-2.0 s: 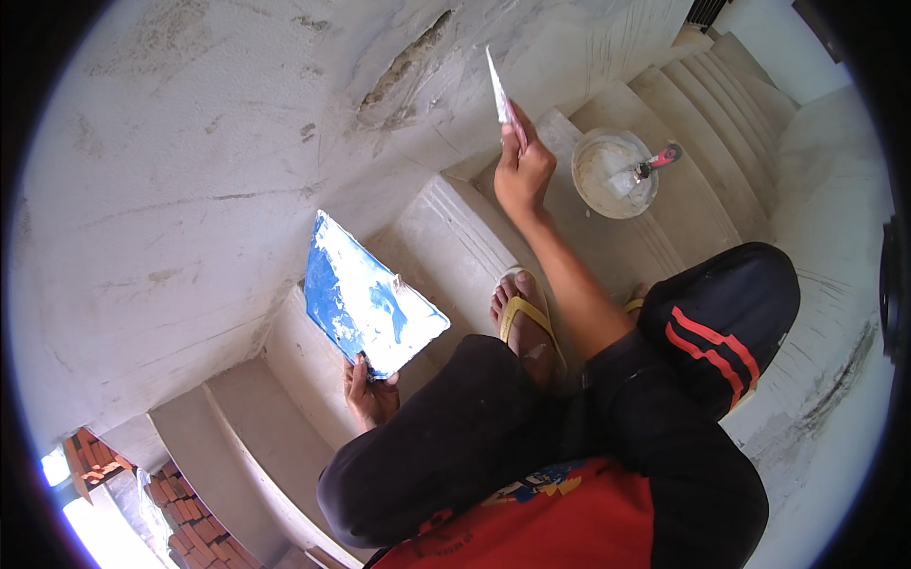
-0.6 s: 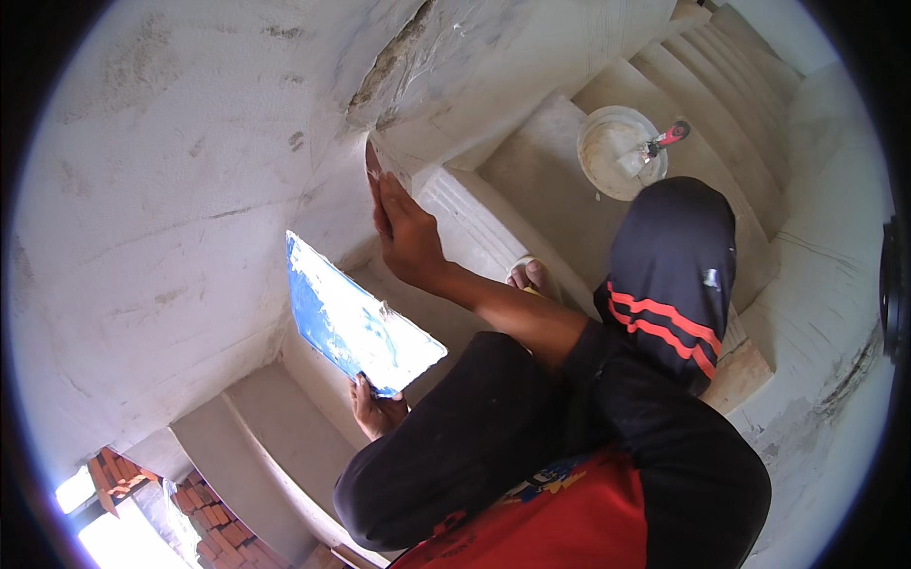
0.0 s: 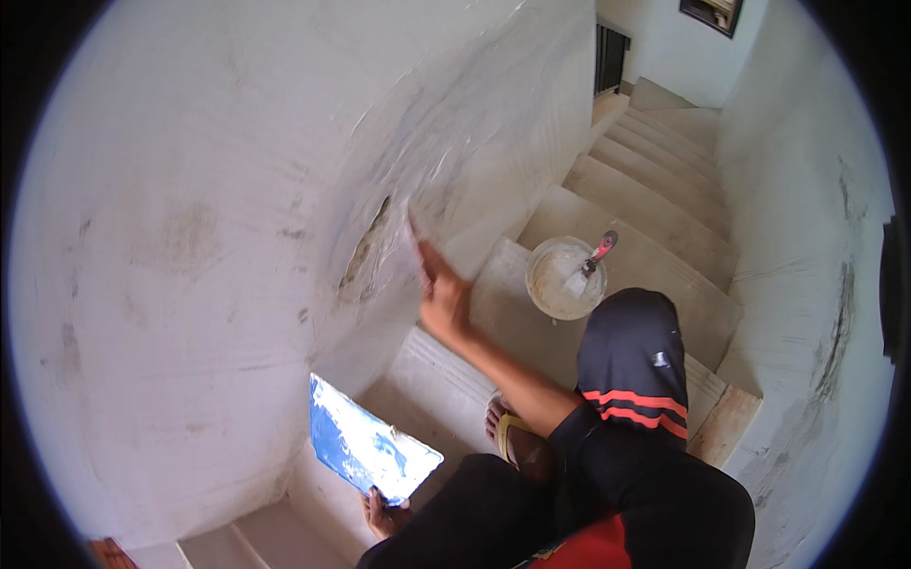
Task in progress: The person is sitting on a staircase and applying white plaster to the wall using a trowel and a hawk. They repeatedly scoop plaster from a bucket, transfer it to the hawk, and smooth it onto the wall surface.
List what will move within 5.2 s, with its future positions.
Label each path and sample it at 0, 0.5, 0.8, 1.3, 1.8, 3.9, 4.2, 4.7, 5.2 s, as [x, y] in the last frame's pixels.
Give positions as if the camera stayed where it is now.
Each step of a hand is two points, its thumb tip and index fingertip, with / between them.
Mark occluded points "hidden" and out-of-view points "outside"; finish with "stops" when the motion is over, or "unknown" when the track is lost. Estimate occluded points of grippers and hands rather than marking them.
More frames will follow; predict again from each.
blue plastic plaster scraper: [366, 444] [364, 437] [370, 438] [358, 438] [359, 452] [364, 443] [335, 459] [336, 472] [336, 479]
pink plastic plaster scraper: [416, 239] [376, 372] [403, 341] [370, 442] [407, 459] [418, 470] [390, 373] [337, 322] [351, 354]
left hand: [370, 492]/[367, 478] [368, 487]/[362, 476] [372, 493]/[369, 484] [338, 484]/[350, 461] [340, 484]/[348, 463] [346, 481]/[351, 464] [321, 500]/[320, 485] [327, 523]/[321, 511] [326, 529]/[321, 519]
right hand: [428, 273]/[425, 243] [398, 383]/[384, 363] [417, 346]/[419, 333] [377, 438]/[365, 414] [420, 454]/[410, 444] [424, 460]/[425, 446] [386, 353]/[394, 344] [333, 350]/[338, 319] [365, 374]/[360, 348]

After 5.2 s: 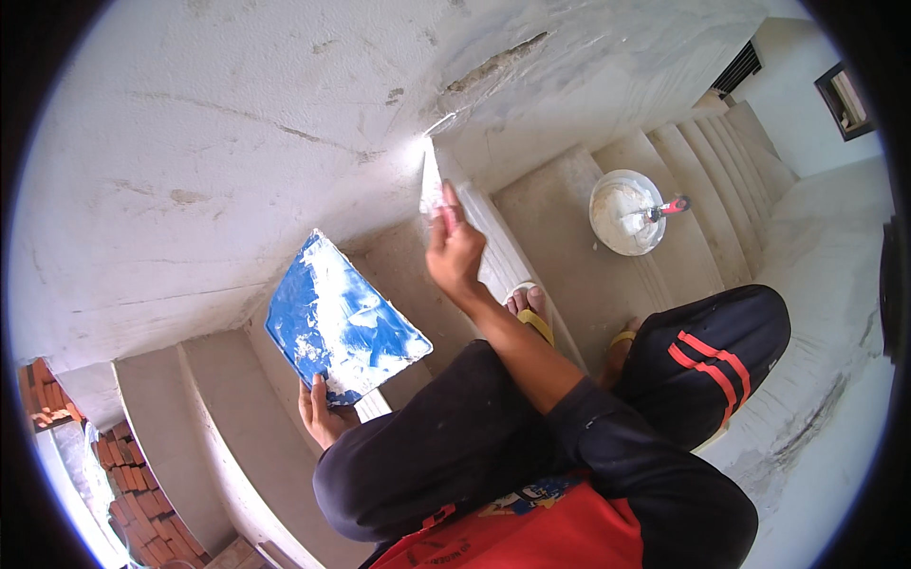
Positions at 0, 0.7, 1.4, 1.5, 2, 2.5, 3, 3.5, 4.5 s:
blue plastic plaster scraper: [340, 321] [339, 322] [339, 319] [340, 319] [343, 323] [368, 296] [381, 296] [386, 292] [371, 294]
pink plastic plaster scraper: [434, 185] [411, 171] [445, 151] [415, 160] [465, 212] [454, 249] [485, 297] [494, 270] [528, 272]
left hand: [313, 380]/[305, 366] [316, 384]/[307, 370] [316, 382]/[306, 368] [318, 383]/[306, 370] [321, 382]/[313, 367] [321, 347]/[333, 330] [324, 343]/[341, 320] [331, 346]/[348, 325] [321, 353]/[334, 331]
right hand: [440, 212]/[450, 182] [409, 205]/[414, 170] [432, 181]/[447, 149] [411, 194]/[420, 159] [476, 215]/[478, 197] [454, 186]/[459, 176] [464, 257]/[477, 230] [507, 237]/[521, 214] [531, 175]/[550, 180]

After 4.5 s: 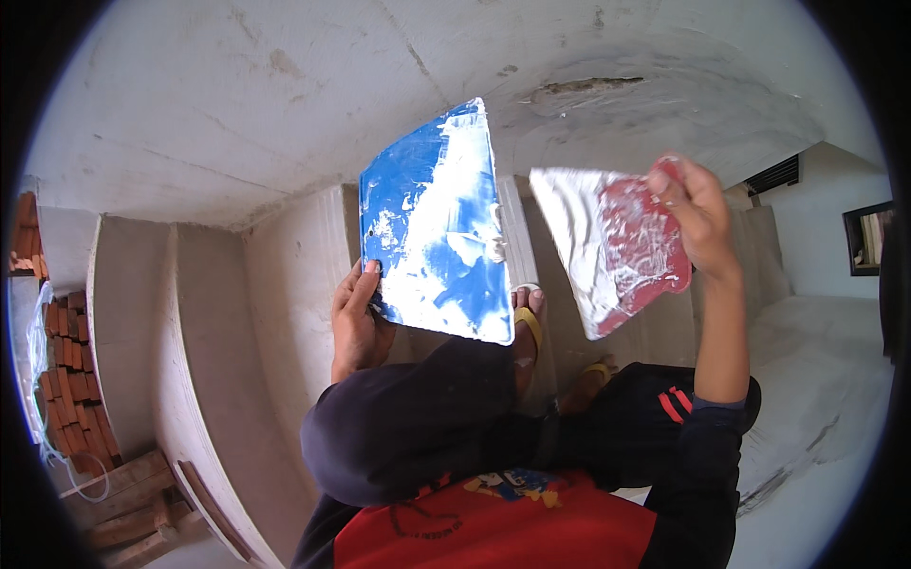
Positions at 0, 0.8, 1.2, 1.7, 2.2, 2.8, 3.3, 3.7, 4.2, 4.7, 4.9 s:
blue plastic plaster scraper: [440, 228] [442, 229] [420, 214] [467, 248] [472, 241] [464, 224] [452, 234] [455, 232] [454, 232] [467, 254] [469, 259]
pink plastic plaster scraper: [612, 245] [525, 216] [584, 228] [621, 218] [534, 181] [576, 251] [538, 256] [547, 258] [600, 273] [611, 259] [599, 227]
left hand: [368, 266]/[386, 250] [377, 269]/[389, 247] [361, 272]/[373, 248] [394, 272]/[411, 254] [425, 280]/[430, 254] [424, 279]/[425, 248] [421, 272]/[429, 256] [411, 270]/[418, 254] stops
right hand: [645, 176]/[647, 187] [535, 257]/[536, 230] [607, 224]/[613, 217] [675, 156]/[659, 172] [562, 218]/[561, 187] [596, 251]/[594, 231] [566, 311]/[564, 286] [578, 304]/[572, 282] [639, 266]/[634, 258] [654, 220]/[642, 220] [637, 196]/[628, 199]

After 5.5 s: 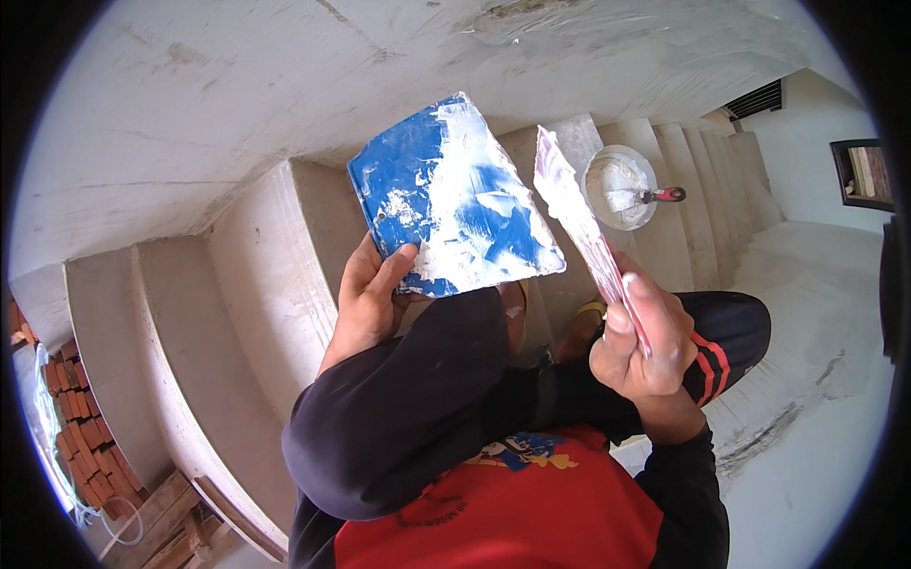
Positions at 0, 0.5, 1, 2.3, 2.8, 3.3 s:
blue plastic plaster scraper: [451, 202] [442, 204] [452, 197] [468, 224] [470, 230] [461, 226]
pink plastic plaster scraper: [584, 228] [569, 231] [583, 246] [554, 147] [570, 213] [573, 281]
left hand: [410, 247]/[416, 224] [411, 246]/[415, 219] [410, 247]/[413, 220] [399, 227]/[421, 217] [410, 217]/[432, 214] [409, 205]/[430, 215]
right hand: [623, 296]/[635, 262] [596, 270]/[611, 242] [614, 260]/[624, 237] [603, 156]/[588, 141] [612, 224]/[597, 207] [603, 275]/[598, 245]

